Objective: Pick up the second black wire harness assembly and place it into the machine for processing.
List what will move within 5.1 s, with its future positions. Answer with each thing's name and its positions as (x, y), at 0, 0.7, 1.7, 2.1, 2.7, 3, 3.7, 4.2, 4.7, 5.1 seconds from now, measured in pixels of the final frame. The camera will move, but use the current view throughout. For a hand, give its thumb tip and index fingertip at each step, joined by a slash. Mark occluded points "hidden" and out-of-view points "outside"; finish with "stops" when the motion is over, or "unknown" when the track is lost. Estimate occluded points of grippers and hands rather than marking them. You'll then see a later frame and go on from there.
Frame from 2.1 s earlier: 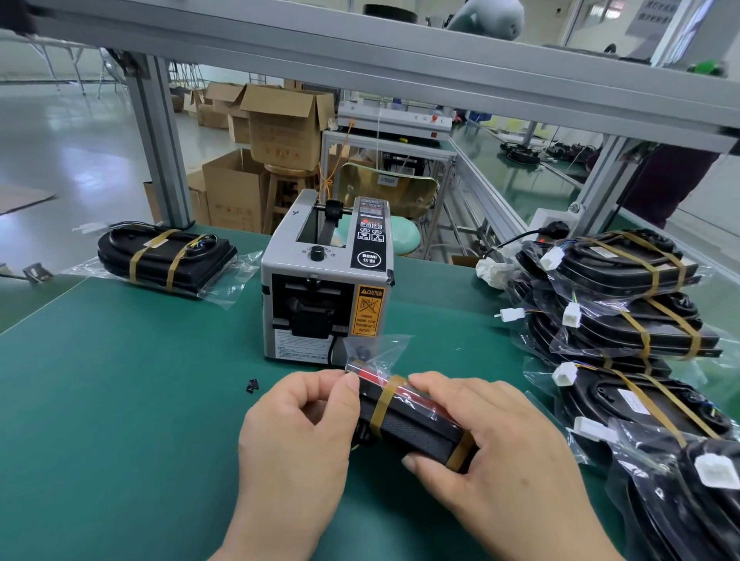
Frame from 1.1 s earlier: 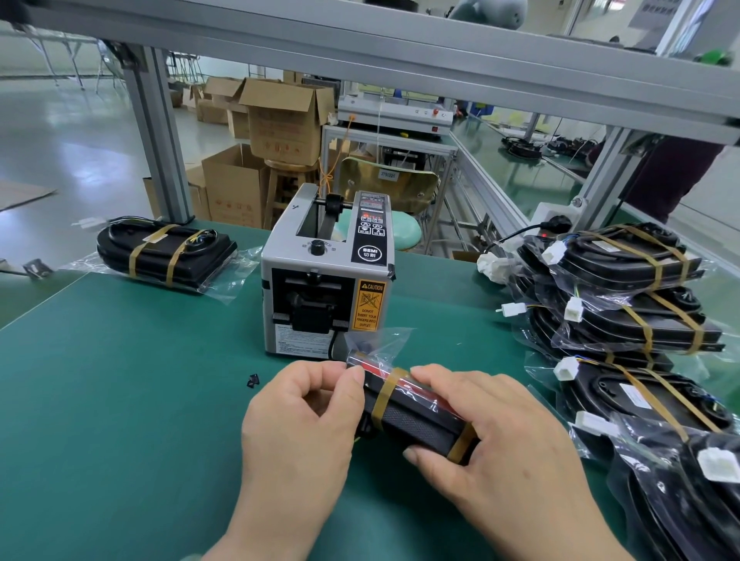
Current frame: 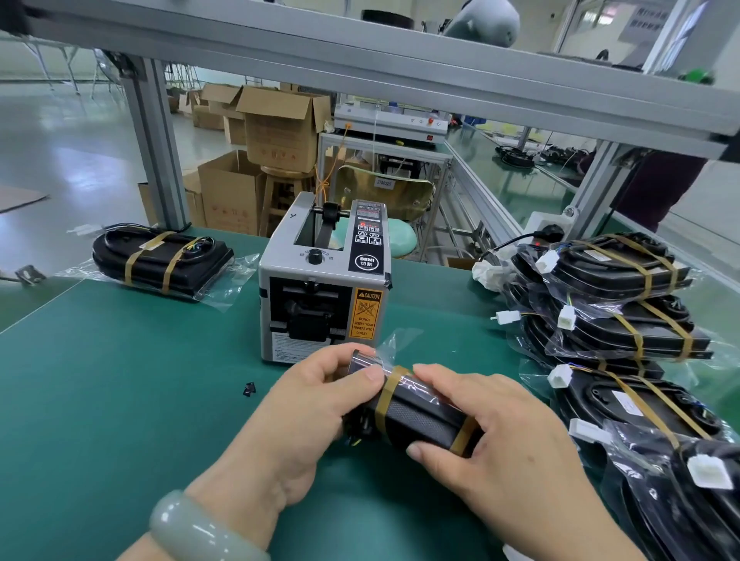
black lamp assembly with wire harness and tan bands: (419, 412) (414, 419) (436, 410) (440, 407) (440, 412) (434, 420) (435, 420) (438, 418) (438, 416) (435, 413)
left hand: (382, 371)/(393, 364) (322, 339)/(345, 349) (299, 303)/(304, 307) (370, 355)/(373, 383) (418, 403)/(426, 407) (420, 410)/(435, 418) (431, 418)/(449, 421) (435, 416)/(453, 425) (433, 414)/(451, 427) (451, 432)/(455, 419)
right hand: (407, 461)/(405, 369) (433, 483)/(436, 383) (436, 474)/(452, 385) (437, 476)/(460, 384) (429, 507)/(432, 406) (419, 508)/(422, 400) (417, 503)/(426, 408) (421, 500)/(425, 408) (421, 499)/(426, 410) (418, 500)/(421, 417)

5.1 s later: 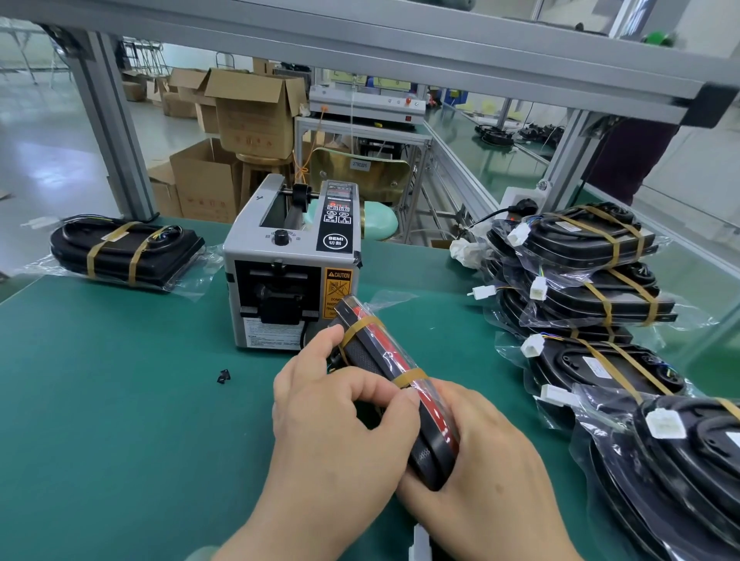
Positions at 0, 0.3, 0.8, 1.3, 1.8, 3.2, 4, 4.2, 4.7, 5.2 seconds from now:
black lamp assembly with wire harness and tan bands: (405, 385) (404, 387) (411, 379) (421, 385) (423, 380) (385, 380) (403, 374) (408, 377) stops
left hand: (418, 402)/(423, 389) (427, 412)/(398, 389) (431, 385)/(389, 359) (439, 374)/(398, 346) (423, 362)/(398, 337) (364, 418)/(357, 304) (285, 283)/(285, 292) (282, 281)/(285, 292) (271, 286)/(277, 294) (272, 290)/(276, 295)
right hand: (391, 471)/(393, 391) (393, 470)/(397, 391) (402, 485)/(412, 364) (442, 360)/(450, 383) (456, 349)/(457, 381) (380, 429)/(385, 321) (372, 430)/(403, 326) (377, 440)/(405, 334) (377, 439)/(410, 337) (381, 440)/(409, 339)

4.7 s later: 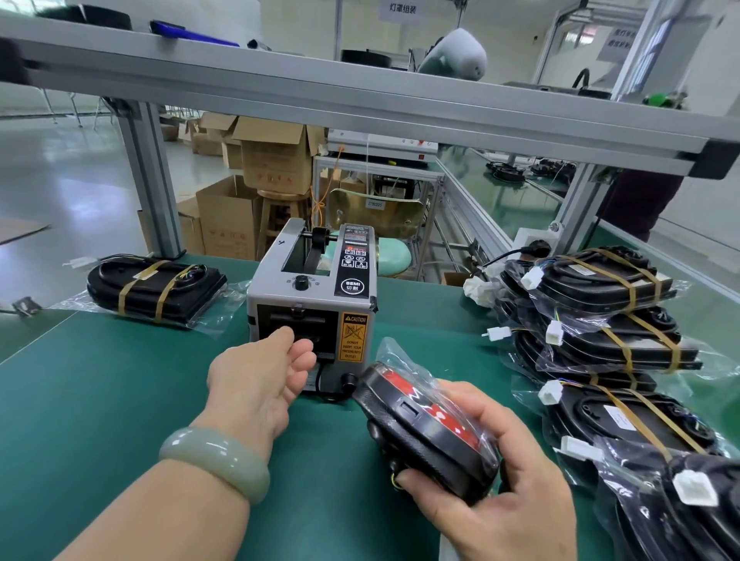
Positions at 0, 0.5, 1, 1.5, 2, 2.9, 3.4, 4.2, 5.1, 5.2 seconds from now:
black lamp assembly with wire harness and tan bands: (425, 433) (425, 432) (425, 432) (424, 422) (420, 433) (413, 437) (409, 437) (409, 442) (397, 436) (386, 423)
left hand: (290, 327)/(295, 335) (290, 331)/(294, 336) (284, 329)/(294, 332) (353, 388)/(346, 401) (370, 387)/(394, 387) (372, 399)/(390, 407) (384, 381)/(383, 416) (392, 400)/(362, 374) (430, 466)/(400, 353) (389, 468)/(362, 352)
right hand: (392, 494)/(425, 390) (396, 494)/(424, 392) (394, 495)/(428, 390) (403, 482)/(431, 374) (394, 481)/(415, 380) (394, 479)/(410, 390) (388, 471)/(415, 391) (382, 468)/(417, 395) (376, 490)/(416, 351) (378, 531)/(437, 340)

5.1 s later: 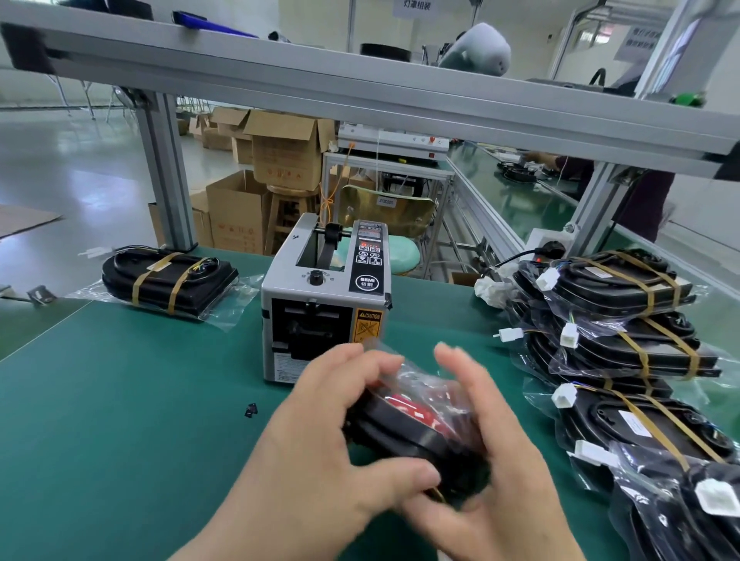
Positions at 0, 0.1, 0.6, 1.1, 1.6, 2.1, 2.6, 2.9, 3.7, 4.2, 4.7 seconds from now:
black lamp assembly with wire harness and tan bands: (414, 435) (405, 421) (409, 427) (403, 438) (394, 440) (395, 443) (397, 441) stops
left hand: (449, 466)/(418, 351) (408, 466)/(380, 349) (356, 390)/(375, 377) (368, 372)/(371, 386) (307, 336)/(306, 346) (305, 318)/(306, 329) (311, 347)/(313, 358) (360, 401)/(359, 420) (374, 396)/(389, 411) (369, 393)/(381, 419) (371, 394)/(383, 426)
right hand: (392, 489)/(435, 349) (393, 529)/(455, 339) (410, 507)/(429, 409) (415, 527)/(397, 385) (408, 520)/(393, 408) (409, 539)/(394, 417) (404, 531)/(395, 418) (392, 527)/(392, 416) (389, 521)/(395, 413) (390, 497)/(392, 400) (379, 474)/(385, 377)

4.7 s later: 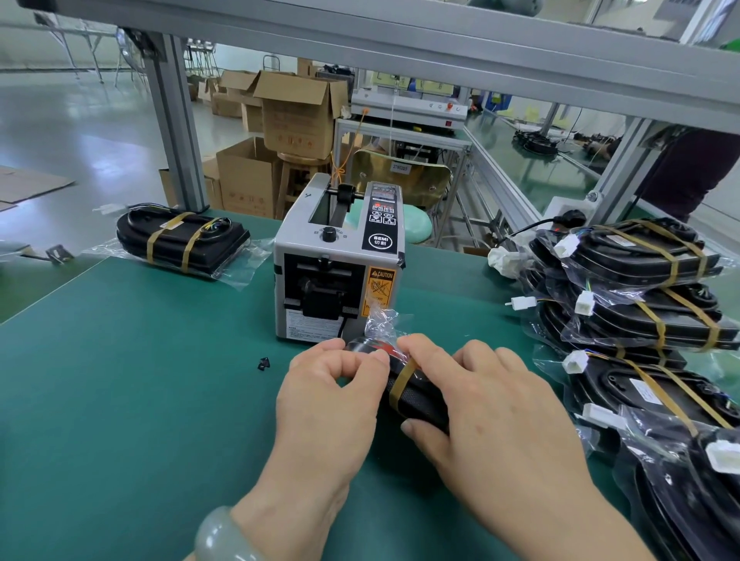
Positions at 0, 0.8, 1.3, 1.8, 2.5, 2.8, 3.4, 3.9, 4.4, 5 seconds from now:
black lamp assembly with wire harness and tan bands: (407, 387) (406, 386) (412, 381) (438, 398) (452, 389) (452, 391) (457, 399) (451, 408) stops
left hand: (383, 349)/(393, 379) (407, 351)/(350, 328) (390, 329)/(385, 316) (377, 328)/(380, 318) (320, 278)/(318, 295) (320, 278)/(324, 284) (325, 285)/(330, 292) (443, 424)/(444, 428) (441, 411)/(456, 433) (444, 424)/(459, 430)
right hand: (389, 423)/(397, 332) (388, 416)/(397, 325) (399, 421)/(412, 322) (436, 482)/(465, 368) (420, 439)/(452, 368) (416, 438)/(460, 366) (423, 447)/(462, 373) (407, 445)/(450, 377) (412, 434)/(447, 383) (417, 433)/(449, 381)

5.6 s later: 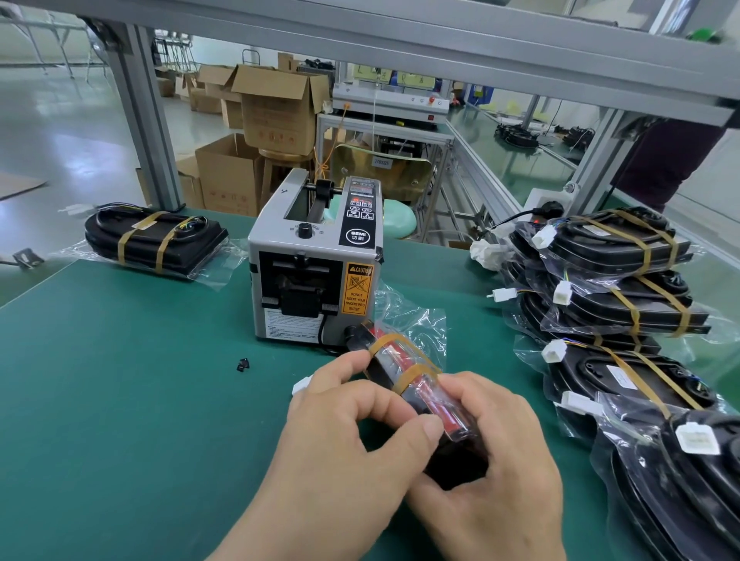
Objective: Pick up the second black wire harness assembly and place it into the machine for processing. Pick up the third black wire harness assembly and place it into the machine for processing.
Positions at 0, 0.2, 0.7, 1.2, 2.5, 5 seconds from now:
black lamp assembly with wire harness and tan bands: (423, 403) (420, 397) (419, 396) (470, 403) (471, 378) (105, 289)
left hand: (439, 435)/(433, 411) (443, 404)/(382, 377) (458, 437)/(386, 363) (318, 291)/(296, 271) (388, 380)/(361, 340) (181, 326)/(139, 284)
right hand: (405, 438)/(426, 377) (397, 433)/(427, 374) (400, 432)/(425, 374) (542, 431)/(546, 351) (530, 365)/(464, 331) (459, 415)/(454, 416)

